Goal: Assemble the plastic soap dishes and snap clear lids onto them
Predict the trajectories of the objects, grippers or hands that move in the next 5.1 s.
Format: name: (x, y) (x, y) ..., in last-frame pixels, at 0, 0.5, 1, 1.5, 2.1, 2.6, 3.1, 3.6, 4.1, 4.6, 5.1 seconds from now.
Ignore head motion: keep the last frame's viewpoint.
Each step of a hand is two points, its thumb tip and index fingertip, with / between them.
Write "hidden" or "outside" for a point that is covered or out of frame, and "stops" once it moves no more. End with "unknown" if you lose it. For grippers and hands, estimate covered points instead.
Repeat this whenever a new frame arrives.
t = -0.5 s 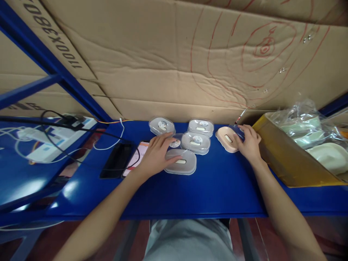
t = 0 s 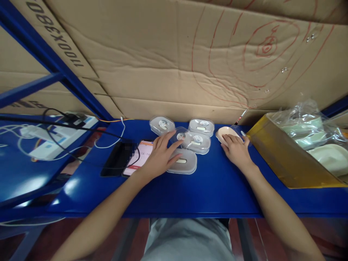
grey slotted soap dish tray: (182, 161) (184, 159) (186, 149) (177, 131) (193, 121) (196, 119) stops
grey slotted soap dish tray: (196, 144) (196, 144) (196, 144) (196, 144) (201, 146) (217, 128) (229, 127) (205, 143) (199, 141) stops
grey slotted soap dish tray: (162, 126) (162, 126) (162, 126) (162, 126) (162, 126) (162, 126) (162, 126) (173, 133) (171, 132) (170, 128) (170, 125)
peach slotted soap dish tray: (227, 136) (225, 133) (225, 132) (240, 129) stops
clear lid with sticker: (180, 137) (182, 153) stops
clear lid with sticker: (197, 141) (197, 141) (197, 141) (215, 140) (243, 153) stops
clear lid with sticker: (202, 125) (202, 125) (202, 125) (202, 125) (202, 125) (202, 125) (202, 125) (202, 125) (202, 125) (204, 123) (225, 121)
clear lid with sticker: (163, 124) (163, 124) (163, 124) (163, 124) (163, 124) (163, 125) (173, 125) (162, 116) stops
left hand: (180, 153)/(182, 143) (185, 170)/(187, 166) (184, 161)/(187, 155) (181, 143)/(181, 139) (176, 128)/(182, 124) (161, 132)/(171, 118) (176, 127)/(176, 120) (174, 142)/(176, 138) (165, 143)/(175, 137) (169, 133)/(173, 128) (166, 133)/(171, 130)
right hand: (223, 143)/(221, 136) (228, 138)/(226, 134) (224, 139)/(221, 133) (209, 139)/(207, 131) (195, 157)/(193, 149) (224, 132)/(216, 132) (217, 135)/(215, 131) (205, 154)/(200, 151) (205, 160)/(206, 165) (206, 130)/(205, 119) (223, 121)/(225, 122)

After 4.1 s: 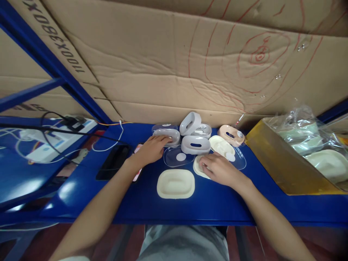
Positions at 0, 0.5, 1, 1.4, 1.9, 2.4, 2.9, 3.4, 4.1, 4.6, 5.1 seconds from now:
grey slotted soap dish tray: (203, 131) (203, 131) (203, 131) (202, 138) (202, 136) (203, 135) (199, 135) (218, 123) (216, 130) stops
grey slotted soap dish tray: (166, 136) (165, 132) (166, 129) (164, 131) (161, 131) stops
clear lid with sticker: (203, 129) (200, 128) (222, 126) (216, 127) (216, 127) (216, 127) (216, 127) (216, 127) hidden hidden hidden
cream soap dish base: (176, 184) (176, 184) (176, 184) (176, 184) (176, 184) (176, 184) (176, 184) (176, 184) (176, 184) (180, 184) (184, 172)
cream soap dish base: (222, 147) (222, 147) (222, 147) (222, 147) (222, 147) (222, 147) (222, 147) (222, 147) (222, 147) (225, 157) (226, 155)
left hand: (162, 148)/(173, 141) (166, 137)/(170, 132) (163, 137)/(168, 134) (163, 137)/(164, 139) (168, 141)/(168, 142) (170, 142)/(168, 144) (170, 143)/(168, 144) (173, 146)/(173, 145) (186, 159)/(188, 156) (182, 200)/(183, 186) (187, 179)/(191, 178)
right hand: (202, 165)/(202, 170) (203, 135)/(202, 124) (220, 126)/(222, 126) (202, 140)/(198, 140) (202, 140)/(196, 140) (211, 144)/(199, 141) (205, 138)/(200, 135) (226, 119)/(222, 121) (233, 119)/(229, 116) (228, 155)/(228, 151) (226, 156)/(220, 151)

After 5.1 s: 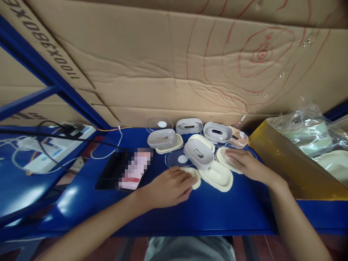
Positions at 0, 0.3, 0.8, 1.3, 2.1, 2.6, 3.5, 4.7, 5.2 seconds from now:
grey slotted soap dish tray: (199, 153) (199, 153) (199, 153) (199, 153) (199, 153) (201, 153) (196, 183) (192, 184) (192, 184)
clear lid with sticker: (179, 159) (179, 159) (179, 159) (179, 159) (179, 159) (179, 159) (179, 159) (182, 154) (194, 172)
cream soap dish base: (186, 178) (196, 176) (183, 135) stops
cream soap dish base: (217, 175) (217, 175) (215, 178) (215, 175) (193, 188) (196, 187) (197, 198) hidden hidden
cream soap dish base: (229, 159) (229, 159) (233, 157) (229, 156) (217, 161) stops
left hand: (190, 186)/(194, 184) (196, 187)/(201, 181) (185, 142)/(191, 139) (176, 161)/(180, 157) (188, 181)/(188, 173) (190, 204)/(189, 181) (183, 202)/(192, 172) (176, 164)/(176, 161) (182, 172)/(186, 159)
right hand: (229, 159)/(223, 154) (226, 158)/(224, 161) (214, 165)/(215, 168) (219, 157)/(218, 154) (198, 193)/(190, 190) (202, 171)/(205, 162) (212, 198)/(212, 191) (209, 173)/(205, 156) (203, 189)/(201, 162)

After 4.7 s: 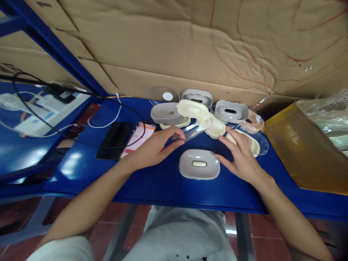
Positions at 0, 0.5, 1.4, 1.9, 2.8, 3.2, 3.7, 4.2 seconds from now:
grey slotted soap dish tray: (200, 164) (200, 164) (201, 164) (199, 161) (187, 143) (182, 138) stops
clear lid with sticker: (191, 131) (203, 153) (201, 160) (199, 158) (187, 141) (183, 136) stops
clear lid with sticker: (254, 142) (254, 142) (254, 142) (254, 142) (246, 139) (245, 147) (248, 139) (251, 132)
left hand: (184, 142)/(184, 139) (191, 151)/(195, 137) (192, 178)/(204, 148) (194, 174)/(204, 146) (181, 152)/(188, 131) (191, 159)/(202, 149) (195, 166)/(203, 161) (202, 161)/(208, 156)
right hand: (217, 155)/(219, 136) (210, 170)/(212, 143) (210, 179)/(203, 154) (206, 176)/(201, 149) (236, 149)/(238, 127) (237, 158)/(236, 141) (246, 145)/(246, 132) (257, 131)/(261, 119)

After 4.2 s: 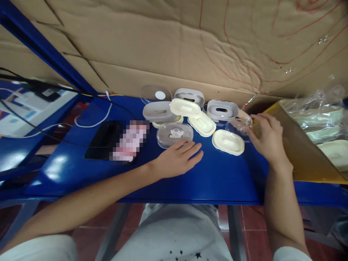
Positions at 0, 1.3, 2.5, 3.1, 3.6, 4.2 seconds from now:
grey slotted soap dish tray: (222, 110) (228, 111) (200, 177) (226, 160) (218, 162) (210, 157)
clear lid with sticker: (239, 129) (232, 137) stops
cream soap dish base: (228, 142) (240, 146) (235, 157) (244, 173) (230, 172) (209, 167)
left hand: (195, 158)/(201, 153) (219, 117)/(220, 117) (193, 194)/(205, 164) (223, 179)/(225, 157) (203, 176)/(210, 164) (199, 171)/(206, 159)
right hand: (246, 128)/(249, 117) (222, 152)/(221, 151) (225, 153)/(220, 144) (232, 157)/(221, 146) (223, 169)/(215, 149) (213, 163)/(208, 142)

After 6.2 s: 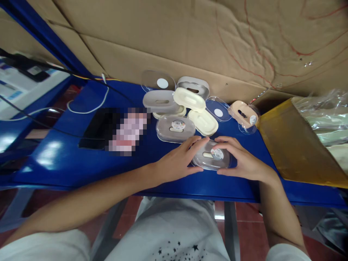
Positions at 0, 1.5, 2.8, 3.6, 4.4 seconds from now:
grey slotted soap dish tray: (193, 86) (193, 86) (193, 86) (193, 86) (189, 99)
grey slotted soap dish tray: (210, 156) (244, 144) (240, 148) stops
clear lid with sticker: (213, 154) (245, 142) (241, 146) stops
cream soap dish base: (189, 99) (189, 99) (189, 99) (201, 121) (204, 123)
cream soap dish base: (203, 121) (203, 121) (208, 164) stops
left hand: (202, 168)/(211, 139) (199, 163)/(205, 152) (194, 170)/(207, 157) (196, 173)/(206, 154) (196, 176)/(205, 154)
right hand: (217, 173)/(212, 151) (239, 143)/(235, 132) (215, 116)/(215, 103) (203, 131)/(203, 132) (191, 106)/(192, 99)

